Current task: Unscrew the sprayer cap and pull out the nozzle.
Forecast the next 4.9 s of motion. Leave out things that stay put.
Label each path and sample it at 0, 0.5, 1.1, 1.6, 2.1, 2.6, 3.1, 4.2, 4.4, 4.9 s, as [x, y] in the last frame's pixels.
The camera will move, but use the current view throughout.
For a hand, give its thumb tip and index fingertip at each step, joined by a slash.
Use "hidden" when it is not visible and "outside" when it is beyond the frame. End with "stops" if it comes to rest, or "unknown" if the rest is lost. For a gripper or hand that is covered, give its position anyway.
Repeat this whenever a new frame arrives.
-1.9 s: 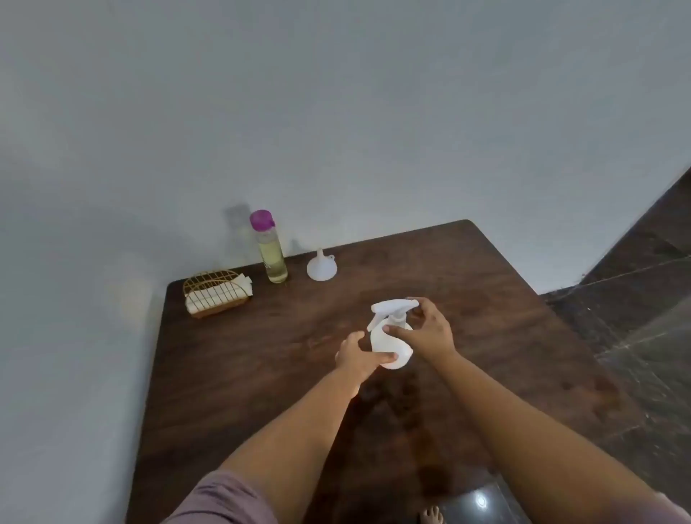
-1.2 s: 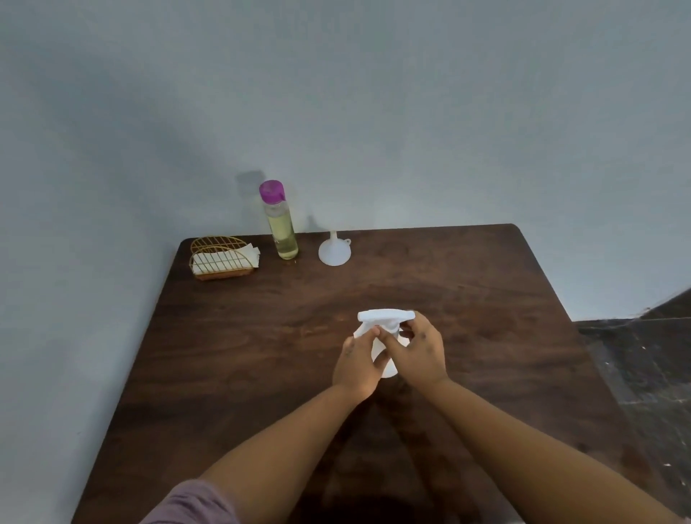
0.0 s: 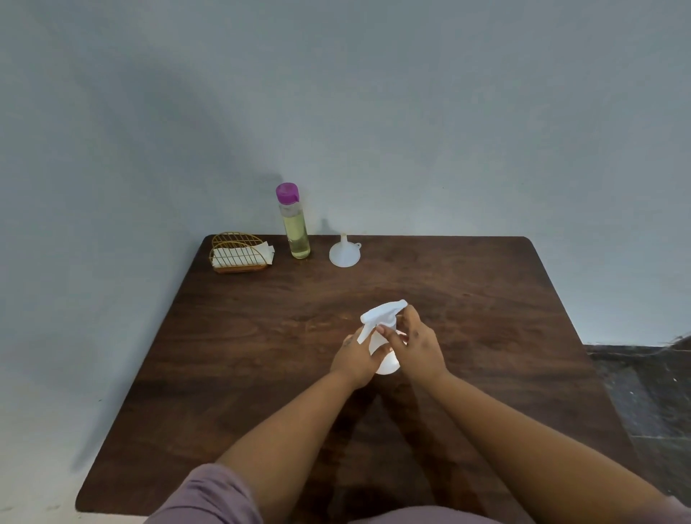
white trigger spray head with tube: [383, 313] [380, 313] [384, 315] [384, 315] [382, 315] [382, 315] [383, 313] [400, 281] [410, 259] [444, 213]
right hand: [381, 326]/[389, 312] [376, 325]/[393, 309] [381, 329]/[391, 306] [380, 330]/[393, 301] [382, 330]/[384, 298] [382, 334]/[390, 302] [382, 327]/[387, 298] [392, 291]/[400, 272] [393, 268]/[404, 250] [426, 226]/[434, 217]

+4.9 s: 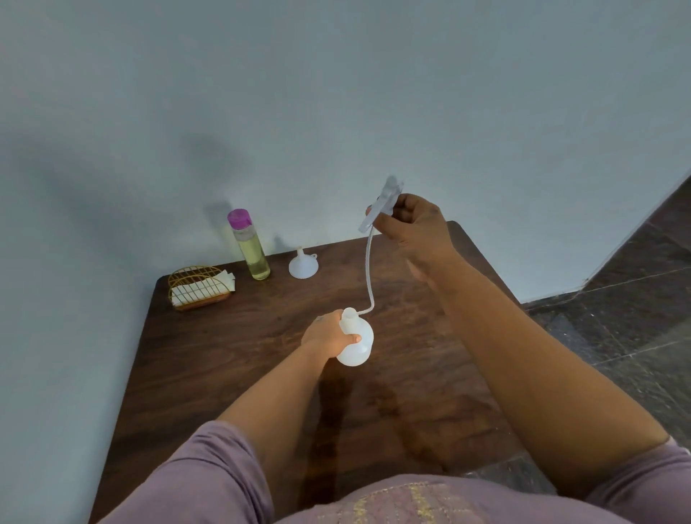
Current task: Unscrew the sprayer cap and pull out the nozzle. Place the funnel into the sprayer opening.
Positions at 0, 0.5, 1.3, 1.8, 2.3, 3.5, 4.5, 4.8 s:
white trigger spray head with tube: [383, 202] [416, 259] [422, 365] [432, 379] [424, 387] stops
left hand: [360, 337]/[344, 313] [360, 337]/[337, 301] [346, 343]/[325, 309] [358, 348]/[330, 310] [356, 342]/[331, 314] [350, 340]/[331, 325] [288, 295]/[277, 295] [289, 277]/[280, 275]
right hand: [371, 218]/[376, 210] [401, 264]/[408, 244] [429, 368]/[414, 356] [423, 357]/[421, 350] [423, 365]/[427, 335] [356, 344]/[357, 317] [350, 279]/[342, 272] [336, 264]/[333, 258]

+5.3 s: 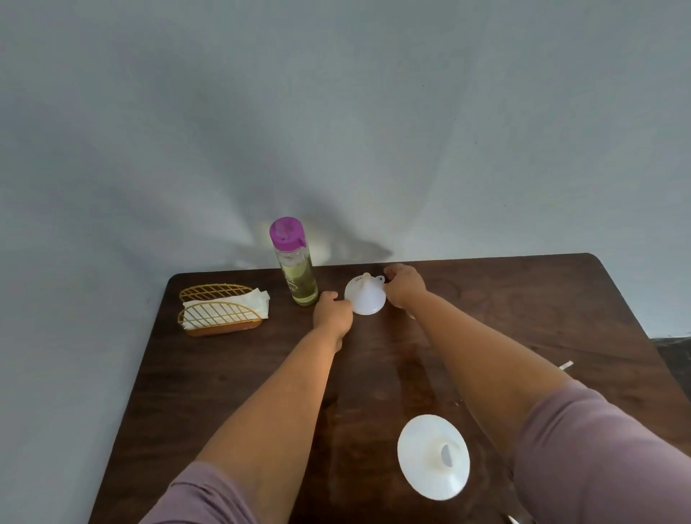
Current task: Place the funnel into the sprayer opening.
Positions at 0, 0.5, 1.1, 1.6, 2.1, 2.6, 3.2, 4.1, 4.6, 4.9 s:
small white funnel: [365, 294] [364, 291] [395, 349] [467, 416] [481, 464] [476, 450] [458, 452] stops
left hand: [344, 304]/[335, 292] [346, 301]/[342, 291] [360, 325]/[354, 326] [437, 430]/[429, 410] [451, 480]/[444, 455] [448, 461]/[442, 439] [431, 460]/[428, 445] [435, 467]/[427, 440] [404, 454]/[382, 419] [344, 424]/[320, 385]
right hand: [388, 283]/[386, 270] [386, 294]/[381, 284] [438, 332]/[413, 328] [520, 418]/[503, 388] [525, 449]/[505, 430] [509, 435]/[493, 417] [491, 440]/[475, 416] [501, 433]/[487, 407] [510, 419]/[501, 389] [470, 390]/[473, 350]

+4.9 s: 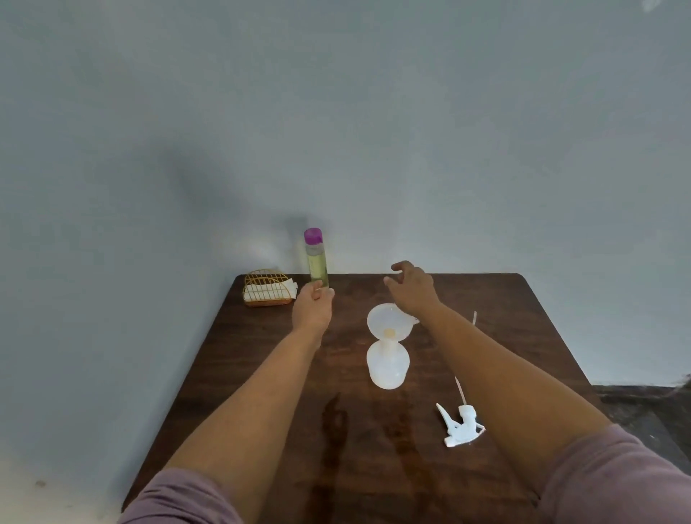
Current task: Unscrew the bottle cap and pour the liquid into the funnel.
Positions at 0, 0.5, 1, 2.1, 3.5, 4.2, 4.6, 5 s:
clear bottle of yellow liquid: [316, 264] [316, 264] [315, 266] [314, 375] stops
purple bottle cap: [313, 236] [313, 236] [313, 236] [309, 334] [304, 340] stops
left hand: [330, 288]/[322, 282] [291, 233]/[281, 235] [315, 246]/[309, 239] [316, 351]/[307, 347] [325, 365]/[321, 338] stops
right hand: [387, 277]/[394, 270] [325, 244]/[343, 234] [307, 237]/[318, 229] [304, 342]/[314, 321] [288, 348]/[289, 313] [281, 336]/[308, 316] [283, 343]/[299, 318] [289, 352]/[288, 324]

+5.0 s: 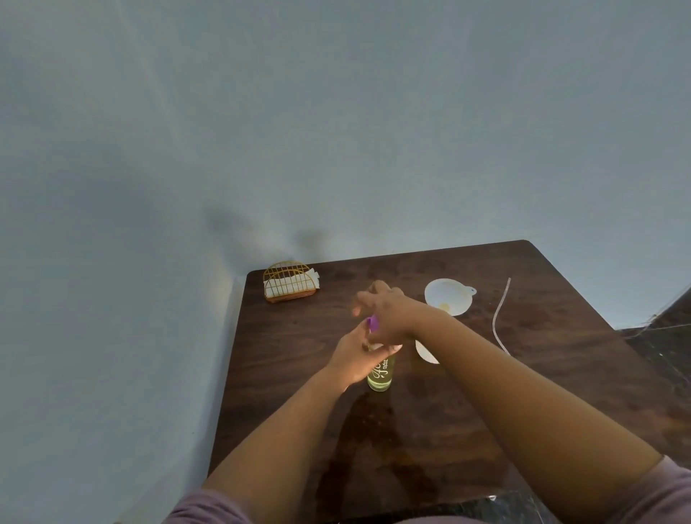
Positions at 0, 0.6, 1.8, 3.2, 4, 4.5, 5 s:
clear bottle of yellow liquid: [379, 364] [379, 364] [379, 364] [388, 357] [387, 356] [424, 347] [474, 341]
purple bottle cap: [376, 323] [375, 320] [376, 319] [490, 378] [474, 385] [479, 386] [484, 388]
left hand: [402, 345]/[383, 321] [393, 352]/[378, 322] [397, 349]/[378, 322] [414, 345]/[388, 329] [406, 359]/[386, 336] [443, 349]/[417, 314] [497, 333]/[472, 294]
right hand: [366, 338]/[355, 310] [370, 330]/[379, 319] [365, 323]/[376, 307] [477, 390]/[492, 367] [479, 371]/[487, 362] [425, 375]/[421, 327] [453, 331]/[463, 292]

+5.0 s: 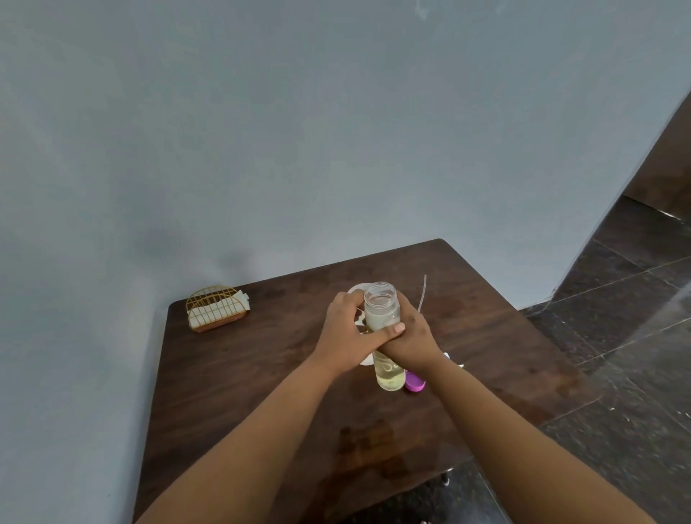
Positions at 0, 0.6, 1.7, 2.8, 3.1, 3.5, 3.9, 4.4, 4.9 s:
clear bottle of yellow liquid: [385, 337] [423, 293] [415, 275] stops
left hand: [401, 327]/[380, 294] [384, 328]/[341, 294] [383, 312]/[353, 289] stops
right hand: [367, 331]/[372, 293] [406, 304]/[405, 275] [398, 291]/[381, 270] stops

